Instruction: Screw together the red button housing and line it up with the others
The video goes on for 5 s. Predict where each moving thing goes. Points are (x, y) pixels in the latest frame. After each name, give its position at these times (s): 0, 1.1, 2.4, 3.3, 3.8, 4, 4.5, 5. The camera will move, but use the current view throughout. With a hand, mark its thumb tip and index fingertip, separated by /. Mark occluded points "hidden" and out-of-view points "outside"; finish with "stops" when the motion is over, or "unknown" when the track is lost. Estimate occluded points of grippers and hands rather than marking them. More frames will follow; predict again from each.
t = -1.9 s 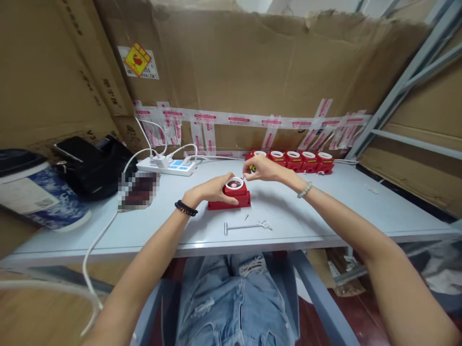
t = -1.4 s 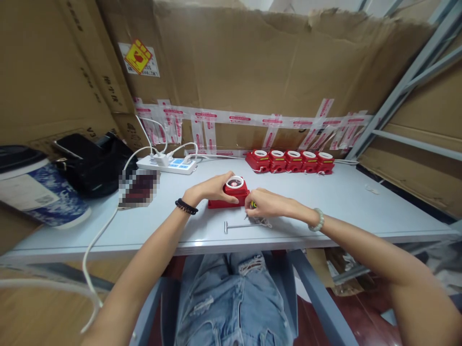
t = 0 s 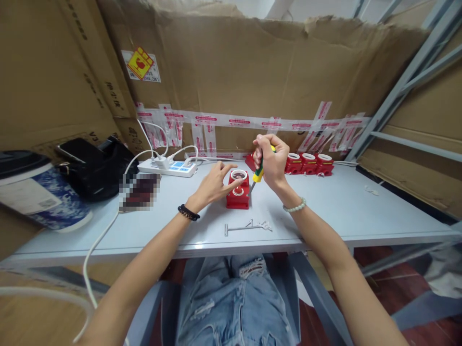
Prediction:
green and yellow screwdriver: (260, 171) (253, 169) stops
left hand: (243, 180)/(238, 168) (244, 205)/(244, 174) stops
right hand: (260, 131)/(258, 145) (243, 150)/(253, 153) (243, 156)/(246, 153) (247, 163)/(243, 157) (247, 162)/(250, 155) (250, 163)/(248, 154) (247, 162)/(251, 152) (249, 160)/(251, 151)

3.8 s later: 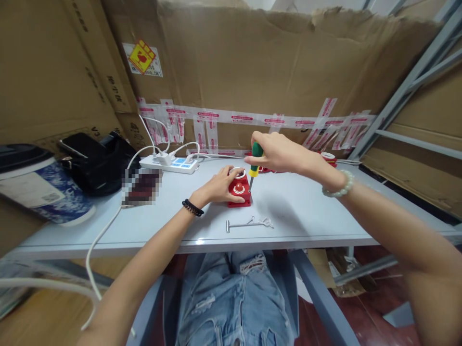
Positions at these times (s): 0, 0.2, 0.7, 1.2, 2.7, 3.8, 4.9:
green and yellow screwdriver: (255, 164) (257, 165) (257, 165) (257, 165) (263, 173) (264, 168) (252, 166)
left hand: (244, 202)/(246, 172) (244, 202)/(246, 171) (244, 202)/(245, 171) (244, 202)/(246, 172) (248, 208)/(253, 197) (235, 195)/(247, 178) (236, 196)/(237, 171)
right hand: (250, 159)/(254, 152) (254, 160)/(251, 151) (250, 159)/(255, 149) (253, 157)/(254, 148) (260, 163)/(257, 151) (260, 153)/(257, 142) (250, 155)/(246, 143)

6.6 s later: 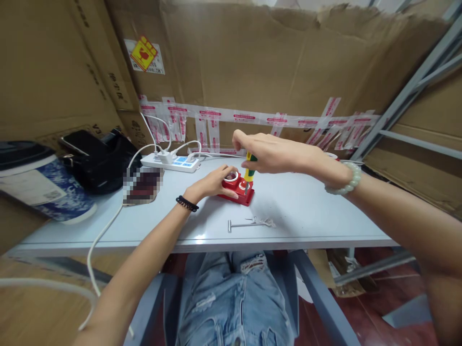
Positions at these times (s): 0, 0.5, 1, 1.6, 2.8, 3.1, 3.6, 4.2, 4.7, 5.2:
green and yellow screwdriver: (250, 170) (252, 170) (249, 169) (252, 169) (250, 168) (253, 166) (252, 166) (254, 167) (263, 163) (266, 179)
left hand: (238, 197)/(239, 174) (238, 197)/(239, 174) (239, 197)/(240, 175) (239, 197)/(239, 176) (238, 196)/(240, 174) (239, 197)/(240, 174) (239, 197)/(238, 175) (239, 197)/(239, 176) (239, 196)/(239, 175) (257, 215)/(250, 209)
right hand: (245, 165)/(237, 152) (248, 167)/(240, 156) (241, 167)/(244, 153) (248, 162)/(241, 147) (245, 164)/(240, 153) (248, 164)/(242, 145) (249, 164)/(243, 143) (247, 168)/(244, 145) (259, 161)/(255, 144) (259, 179)/(256, 162)

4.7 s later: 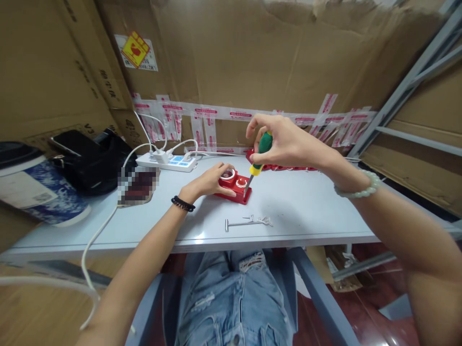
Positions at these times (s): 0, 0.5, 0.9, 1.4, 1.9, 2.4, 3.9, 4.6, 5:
green and yellow screwdriver: (258, 161) (262, 177) (278, 151) (279, 174) (256, 169) (254, 166) (256, 169) (264, 162) (260, 165)
red housing cover: (234, 182) (230, 180) (238, 182) (233, 177) (235, 174) (234, 169) (237, 144) (241, 143) (237, 145)
white plastic ring: (227, 174) (228, 172) (227, 171) (227, 170) (229, 169) (228, 164) (226, 146) (230, 146) (225, 149)
left hand: (236, 195)/(236, 173) (254, 214)/(247, 208) (245, 188)/(246, 181) (234, 183)/(233, 166) (230, 174)/(231, 164) (231, 170)/(229, 160) (221, 132)/(229, 150) (235, 154)/(223, 140) (228, 149)/(218, 144)
right hand: (255, 160)/(250, 141) (254, 178)/(251, 161) (269, 139)/(275, 127) (253, 157)/(256, 153) (243, 185)/(239, 169) (244, 180)/(240, 161) (242, 162)/(245, 165) (249, 154)/(248, 160) (246, 157)/(246, 161)

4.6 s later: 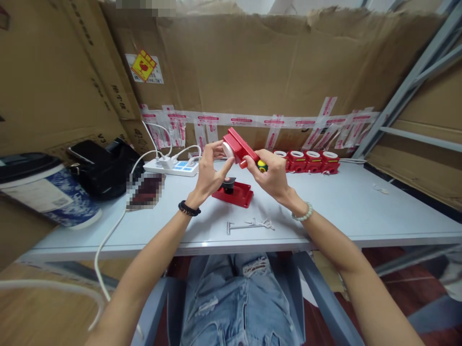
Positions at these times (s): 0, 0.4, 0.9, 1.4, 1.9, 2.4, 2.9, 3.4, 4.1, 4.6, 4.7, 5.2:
white plastic ring: (228, 152) (224, 155) (224, 157) (228, 156) (224, 160) (229, 155) (216, 153) (198, 174) (176, 201) (176, 201) (176, 201) hidden
small black plate: (230, 180) (230, 180) (230, 180) (230, 180) (230, 180) (230, 180) (230, 180) (230, 180) (230, 181) (202, 168) (191, 173) (184, 179)
left hand: (235, 159)/(224, 146) (228, 154)/(219, 149) (218, 148)/(218, 154) (235, 167)/(226, 149) (220, 151)/(220, 157) (235, 165)/(223, 148) (218, 152)/(213, 148) (188, 195)/(187, 190) (234, 187)/(236, 173) (211, 172)/(211, 163) (199, 176)/(198, 170) (198, 187)/(202, 183)

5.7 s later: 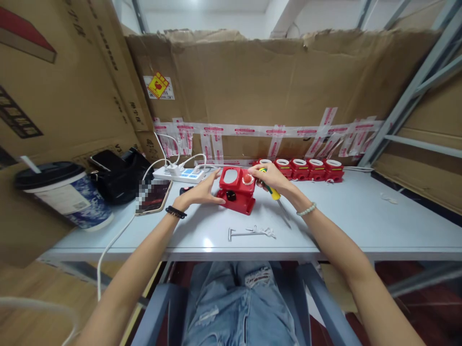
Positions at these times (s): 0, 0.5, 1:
red housing cover: (238, 181) (239, 187) (232, 173)
red housing base: (237, 202) (238, 200) (229, 182)
left hand: (225, 202)/(224, 168) (229, 196)/(232, 178) (206, 189)/(211, 187)
right hand: (246, 171)/(250, 177) (242, 193)/(248, 183) (234, 176)/(245, 175)

